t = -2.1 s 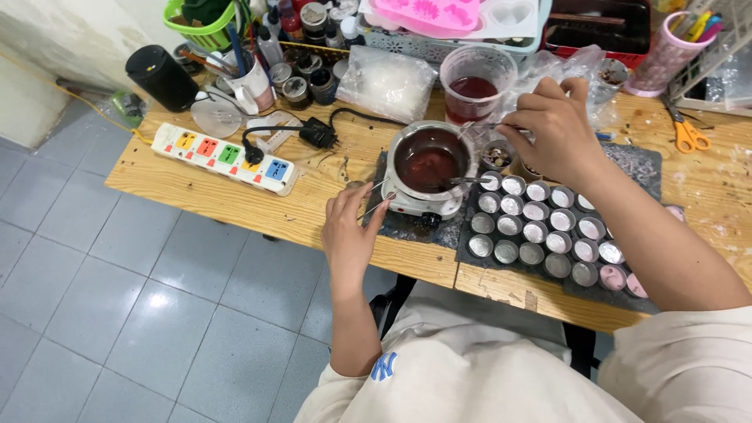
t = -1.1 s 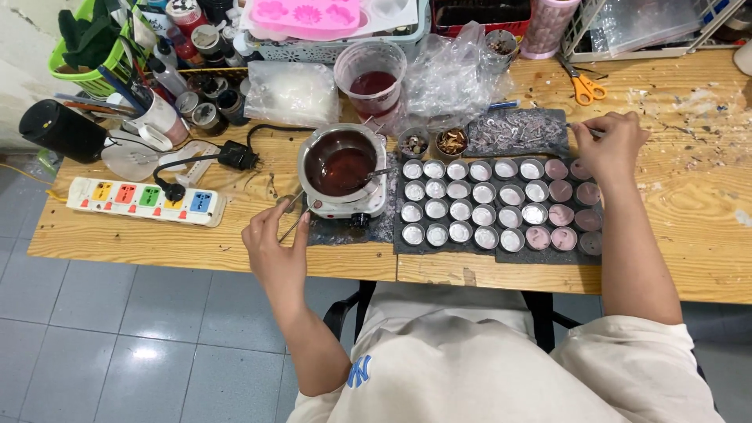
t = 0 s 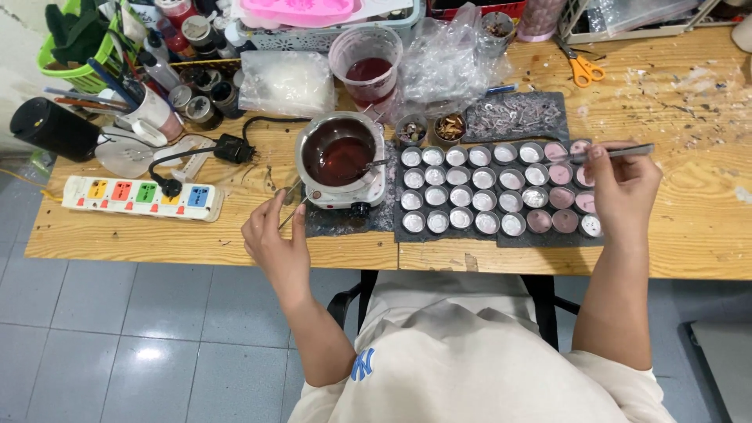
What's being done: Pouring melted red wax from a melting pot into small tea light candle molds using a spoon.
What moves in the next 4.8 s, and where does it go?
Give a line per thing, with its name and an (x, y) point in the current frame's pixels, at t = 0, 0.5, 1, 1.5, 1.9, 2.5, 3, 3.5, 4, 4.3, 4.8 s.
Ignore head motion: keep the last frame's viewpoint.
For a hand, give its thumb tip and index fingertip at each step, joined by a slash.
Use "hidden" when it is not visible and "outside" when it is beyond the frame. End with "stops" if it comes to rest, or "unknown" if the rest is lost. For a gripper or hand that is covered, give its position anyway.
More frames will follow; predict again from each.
metal tweezers: (603, 154) (579, 194) (606, 159) (387, 129) (392, 142) (421, 143) (474, 186) hidden hidden hidden hidden
metal spoon: (376, 163) (376, 163) (376, 163) (376, 163) (376, 163) (376, 163) (376, 163) (361, 158) (358, 157) (372, 157) (355, 129)
metal tea light cup: (538, 221) (538, 221) (517, 180) (368, 156) (357, 153) (354, 150) (354, 150) (354, 150) (345, 153) (336, 152) (344, 163)
pink wax disc: (538, 221) (538, 221) (517, 180) (368, 156) (357, 153) (354, 150) (354, 150) (354, 150) (345, 153) (336, 152) hidden
left hand: (305, 210)/(285, 194) (302, 207)/(282, 192) (304, 210)/(286, 193) (305, 214)/(290, 193) (304, 214)/(289, 190) (303, 214)/(291, 189) (306, 209)/(291, 190) (319, 208)/(301, 198) stops
right hand: (592, 149)/(591, 147) (569, 195)/(577, 186) (590, 157)/(607, 159) (382, 134)/(384, 121) (383, 150)/(384, 142) (443, 149)/(431, 135) (483, 193)/(480, 184) (373, 156)/(369, 149) (385, 152)/(382, 150) (398, 136)/(393, 142) (404, 111)/(397, 115)

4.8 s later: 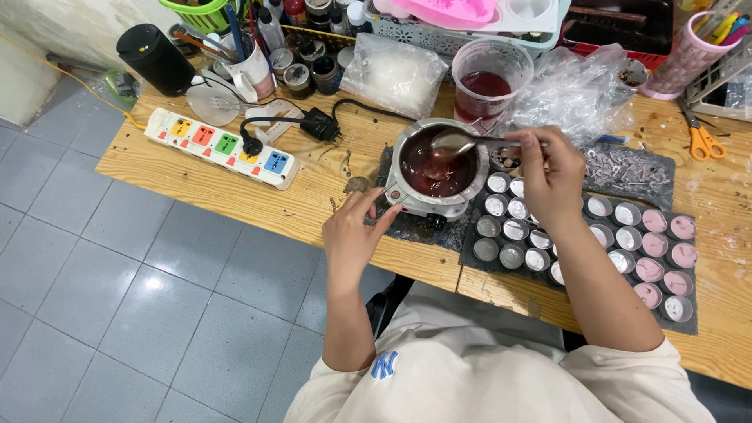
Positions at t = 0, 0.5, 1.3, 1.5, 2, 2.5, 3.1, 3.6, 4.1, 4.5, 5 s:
metal spoon: (472, 141) (463, 162) (466, 168) (457, 163) (461, 166) (468, 171) (457, 163) (453, 170) (465, 155) (455, 164) (459, 174)
metal tea light cup: (436, 168) (434, 172) (439, 180) hidden hidden hidden hidden hidden (428, 185) (435, 177) (431, 177)
right hand: (525, 136)/(513, 137) (482, 173)/(481, 169) (481, 163)/(479, 163) (473, 171)/(469, 163) (476, 172)/(473, 167) (480, 169)/(481, 168) (472, 176)/(470, 167) (474, 180)/(469, 173) (484, 167)/(482, 162) (468, 181)/(469, 173) (471, 181)/(470, 174)

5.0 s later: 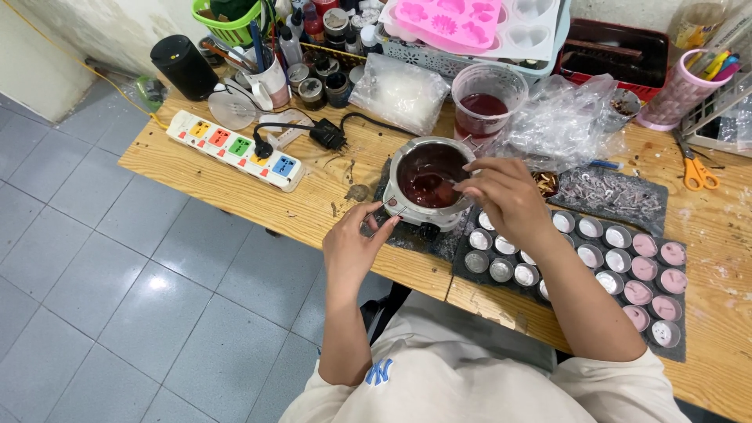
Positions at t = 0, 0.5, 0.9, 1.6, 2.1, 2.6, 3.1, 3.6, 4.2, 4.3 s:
metal tweezers: hidden hidden hidden hidden hidden hidden (539, 245) (558, 217) (459, 161) (458, 160)
metal spoon: (451, 184) (457, 183) (457, 186) (452, 185) (460, 171) (463, 179) (472, 184) stops
left hand: (398, 222)/(378, 208) (398, 223)/(379, 206) (399, 224)/(380, 207) (399, 222)/(379, 206) (399, 223)/(380, 206) (400, 224)/(381, 207) (390, 212)/(377, 190) stops
right hand: (463, 192)/(462, 186) (476, 182)/(474, 179) (477, 183)/(476, 179) (471, 187)/(468, 184) (477, 178)/(476, 175) (501, 155)/(485, 166) (545, 219)/(554, 209) (563, 231)/(569, 223) (466, 170)/(466, 158) (463, 171)/(464, 158)

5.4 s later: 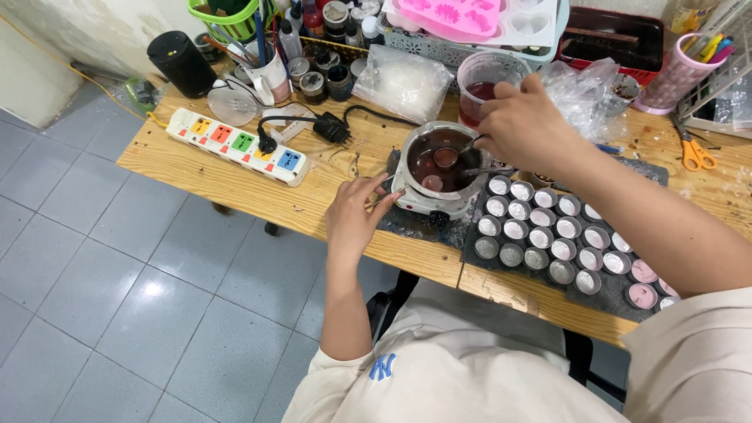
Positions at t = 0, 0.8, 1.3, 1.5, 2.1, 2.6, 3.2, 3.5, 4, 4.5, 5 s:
metal tweezers: (472, 143) (486, 176) (505, 191) (507, 190) (513, 184) (591, 190) (600, 216) (603, 226) (609, 242) hidden hidden
metal spoon: (481, 172) (481, 172) (481, 172) (481, 172) (481, 172) (481, 172) (481, 172) (481, 172) (481, 172) (481, 172) (477, 142)
metal tea light cup: (445, 156) (459, 177) (473, 177) (472, 176) (478, 174) (562, 184) (649, 289) (649, 292) (630, 280) stops
right hand: (481, 150)/(487, 135) (507, 193)/(503, 187) (510, 202)/(516, 197) (510, 197)/(514, 196) (516, 192)/(520, 190) (602, 199)/(607, 199) (667, 281)/(668, 286) (665, 282)/(667, 284) (591, 242)/(597, 234) (550, 211)/(557, 185) (496, 145)/(491, 140)

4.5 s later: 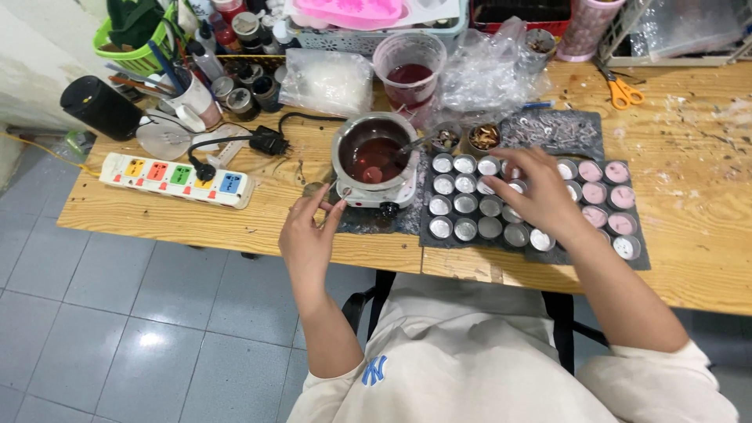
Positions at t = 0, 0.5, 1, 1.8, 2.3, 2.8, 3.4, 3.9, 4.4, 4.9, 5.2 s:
metal spoon: (414, 145) (396, 133) (409, 149) (394, 140) (400, 144) (395, 151) (389, 156) (408, 150) (404, 143) (399, 147) (405, 158)
pink wax disc: (371, 175) (375, 177) (372, 172) (383, 163) (374, 163) (369, 168) (373, 169) (375, 164) (372, 156) (366, 150) (368, 151)
right hand: (487, 185)/(488, 158) (414, 132)/(409, 128) (433, 120)/(423, 129) (416, 148)/(413, 145) (419, 141)/(417, 142) (412, 149)/(409, 148) (402, 154)/(400, 152) (425, 126)/(426, 137) (414, 138)/(420, 135) (411, 142)/(415, 141) (412, 143)/(420, 144)

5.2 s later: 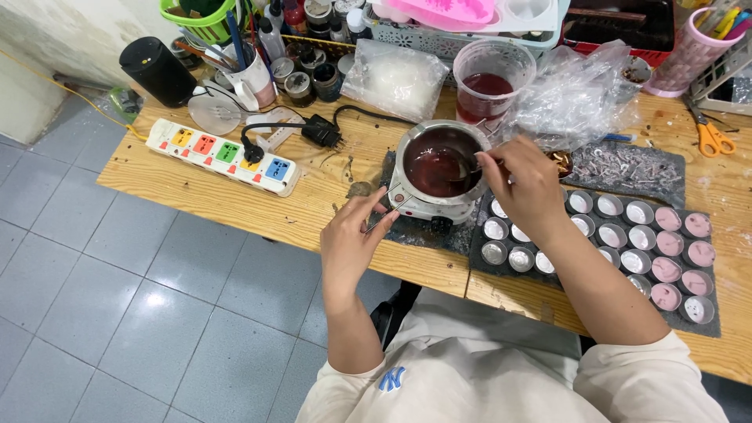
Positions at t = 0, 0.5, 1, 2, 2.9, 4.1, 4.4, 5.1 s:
metal spoon: (470, 170) (465, 166) (468, 159) (473, 149) (471, 146) (475, 157) (481, 147) (468, 169)
pink wax disc: (427, 155) (423, 162) (422, 164) (432, 165) hidden (429, 164) (426, 167) (421, 174)
right hand: (482, 156)/(490, 158) (489, 151)/(486, 156) (492, 148)/(491, 152) (494, 152)/(497, 150) (491, 153)/(494, 153) (524, 127)/(509, 140) (522, 134)/(513, 138) (504, 141)/(492, 155)

